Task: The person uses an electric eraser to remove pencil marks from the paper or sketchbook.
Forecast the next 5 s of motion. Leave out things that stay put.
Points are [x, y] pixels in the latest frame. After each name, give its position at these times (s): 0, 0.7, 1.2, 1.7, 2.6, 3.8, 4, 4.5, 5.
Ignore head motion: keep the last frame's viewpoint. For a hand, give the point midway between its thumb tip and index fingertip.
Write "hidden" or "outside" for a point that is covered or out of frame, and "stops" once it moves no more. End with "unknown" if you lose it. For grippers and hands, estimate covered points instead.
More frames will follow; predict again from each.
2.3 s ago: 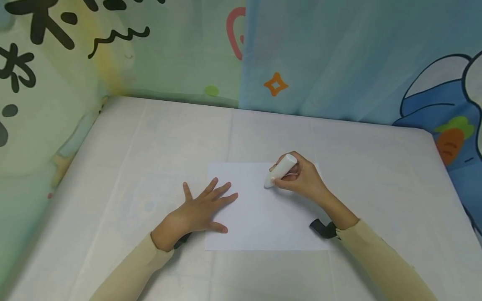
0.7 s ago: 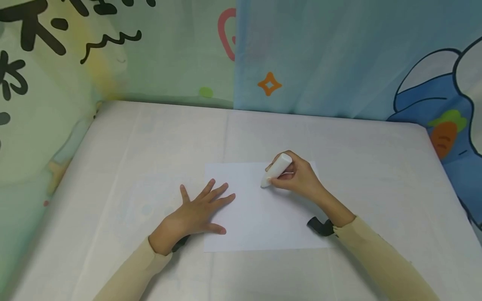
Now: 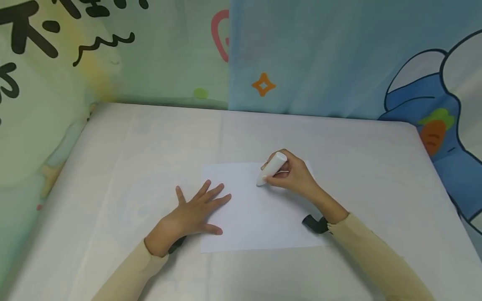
white electric eraser: [273, 167] [272, 168] [273, 167] [271, 163] [271, 155] [271, 163] stops
right hand: [282, 170] [281, 170] [281, 170] [280, 165] [279, 158] [280, 165] stops

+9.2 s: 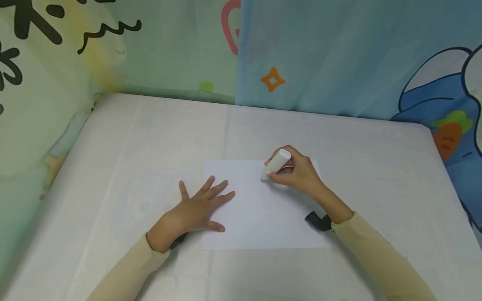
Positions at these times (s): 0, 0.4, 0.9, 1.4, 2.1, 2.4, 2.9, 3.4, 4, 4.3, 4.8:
white electric eraser: [276, 164] [278, 165] [277, 165] [277, 166] [278, 167] [276, 164] [275, 154] [276, 154] [275, 153] [276, 158] [276, 164]
right hand: [285, 166] [285, 166] [284, 166] [285, 168] [285, 170] [284, 166] [284, 157] [284, 156] [283, 156] [284, 161] [284, 167]

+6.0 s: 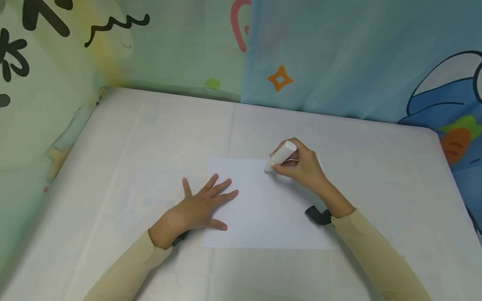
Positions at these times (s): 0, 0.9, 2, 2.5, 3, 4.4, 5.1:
white electric eraser: [282, 156] [282, 155] [281, 160] [282, 167] [282, 167] [280, 155] [281, 167]
right hand: [290, 158] [289, 158] [290, 163] [290, 170] [290, 169] [289, 158] [289, 169]

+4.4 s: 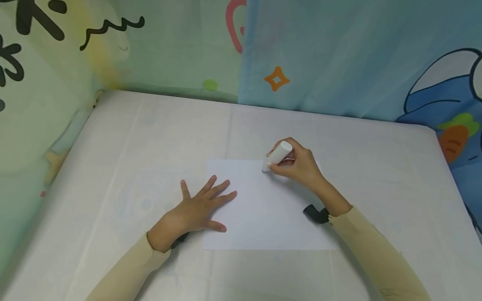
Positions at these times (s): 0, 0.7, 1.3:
white electric eraser: [278, 156] [279, 167] hidden
right hand: [287, 158] [287, 169] unknown

